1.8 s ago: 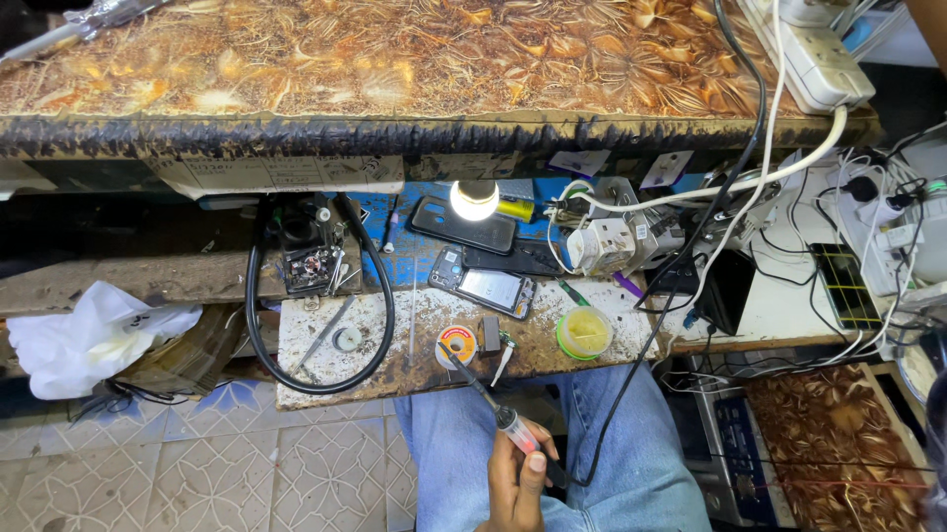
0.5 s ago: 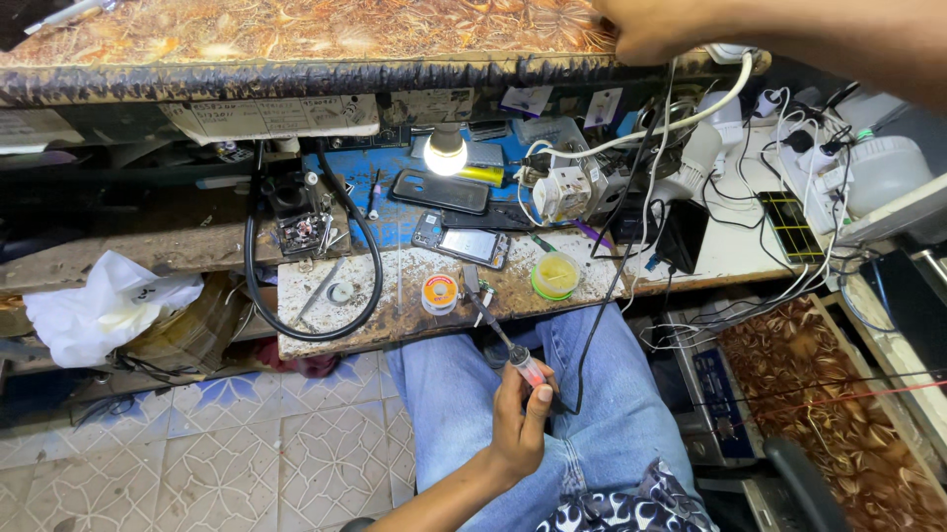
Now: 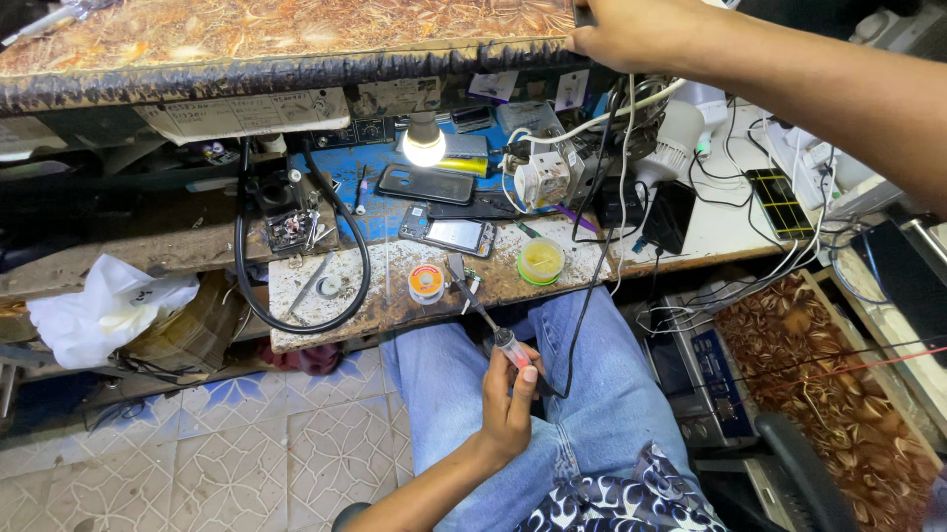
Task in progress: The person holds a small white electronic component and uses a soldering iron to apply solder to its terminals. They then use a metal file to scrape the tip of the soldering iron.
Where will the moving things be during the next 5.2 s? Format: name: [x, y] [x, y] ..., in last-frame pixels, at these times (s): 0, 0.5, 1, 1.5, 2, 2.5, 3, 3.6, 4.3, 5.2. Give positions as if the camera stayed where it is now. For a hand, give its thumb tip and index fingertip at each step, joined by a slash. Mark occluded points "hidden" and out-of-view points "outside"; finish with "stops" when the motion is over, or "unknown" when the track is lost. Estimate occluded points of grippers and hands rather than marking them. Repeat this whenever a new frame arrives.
soldering iron with clear and red handle: [506, 341] [519, 329] [521, 264] [560, 160] [555, 149] stops
flat metal file: [582, 12] [584, 23] [873, 45] [757, 99] [626, 111] [593, 70] [589, 85] [587, 91] [585, 69] [610, 104]
left hand: [528, 370]/[536, 362] [539, 358]/[545, 344] [528, 276]/[540, 279] [551, 170]/[574, 192] [544, 159]/[570, 180] stops
right hand: [571, 38]/[583, 13] [596, 73]/[608, 53] [815, 100]/outside [719, 192]/[773, 108] [643, 221]/[653, 153] [596, 162]/[608, 99] [597, 197]/[608, 134] [591, 192]/[596, 132] [578, 159]/[597, 95] [614, 208]/[629, 154]

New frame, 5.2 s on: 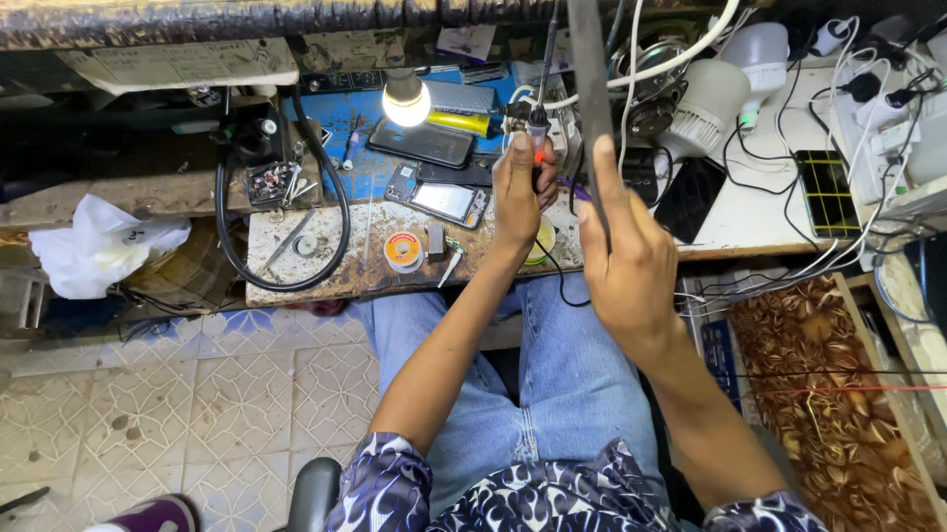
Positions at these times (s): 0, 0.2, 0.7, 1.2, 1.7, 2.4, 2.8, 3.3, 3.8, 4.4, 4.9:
soldering iron with clear and red handle: [537, 124] [539, 129] [536, 126] [555, 131] [548, 125] stops
flat metal file: [590, 81] [569, 68] [633, 28] [636, 83] [580, 84] [574, 81] [604, 55] [578, 18] [574, 62] [579, 89] [606, 50]
left hand: [522, 136]/[553, 162] [522, 141]/[554, 167] [520, 137]/[552, 162] [570, 152]/[552, 156] [567, 142]/[561, 138] [564, 146]/[557, 156] [569, 139]/[559, 148] [561, 143]/[553, 143] [564, 142]/[556, 149] [564, 141]/[555, 157] [568, 136]/[559, 148]
right hand: [585, 206]/[604, 146] [568, 191]/[583, 127] [613, 141]/[648, 60] [620, 201]/[652, 134] [580, 202]/[585, 144] [576, 200]/[586, 140] [593, 163]/[613, 98] [572, 118]/[592, 40] [574, 166]/[586, 110] [579, 203]/[593, 140] [601, 151]/[619, 79]

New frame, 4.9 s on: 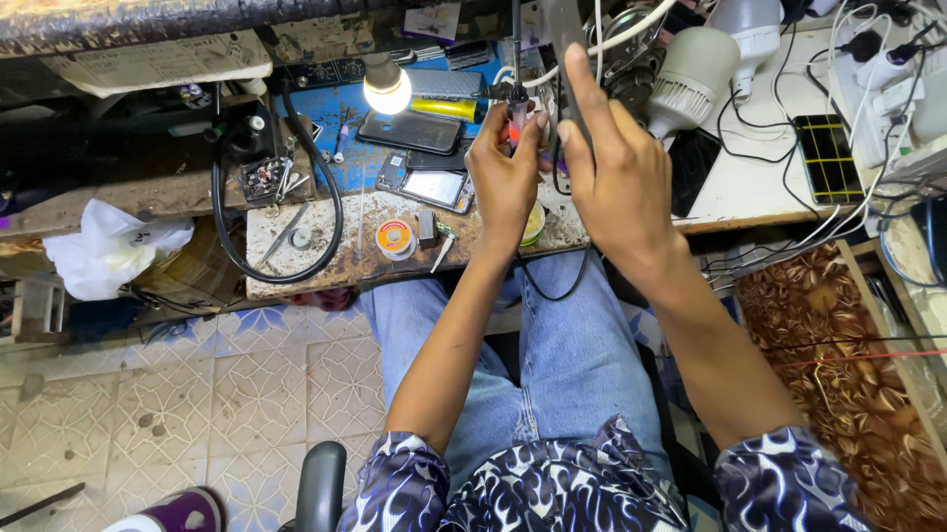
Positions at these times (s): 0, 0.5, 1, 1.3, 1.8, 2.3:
soldering iron with clear and red handle: [518, 102] [519, 101] [511, 198] [523, 218] [520, 231] [514, 246]
flat metal file: [564, 22] outside [595, 165] [575, 184] [570, 175] [601, 170]
left hand: [541, 113]/[534, 126] [540, 115]/[507, 103] [504, 205]/[539, 196] [511, 221]/[557, 222] [508, 230]/[553, 241] [501, 243]/[545, 266]
right hand: [569, 125]/[578, 51] [558, 66]/outside [621, 295]/[626, 236] [611, 299]/[610, 244] [613, 286]/[610, 232] [663, 263]/[630, 202]

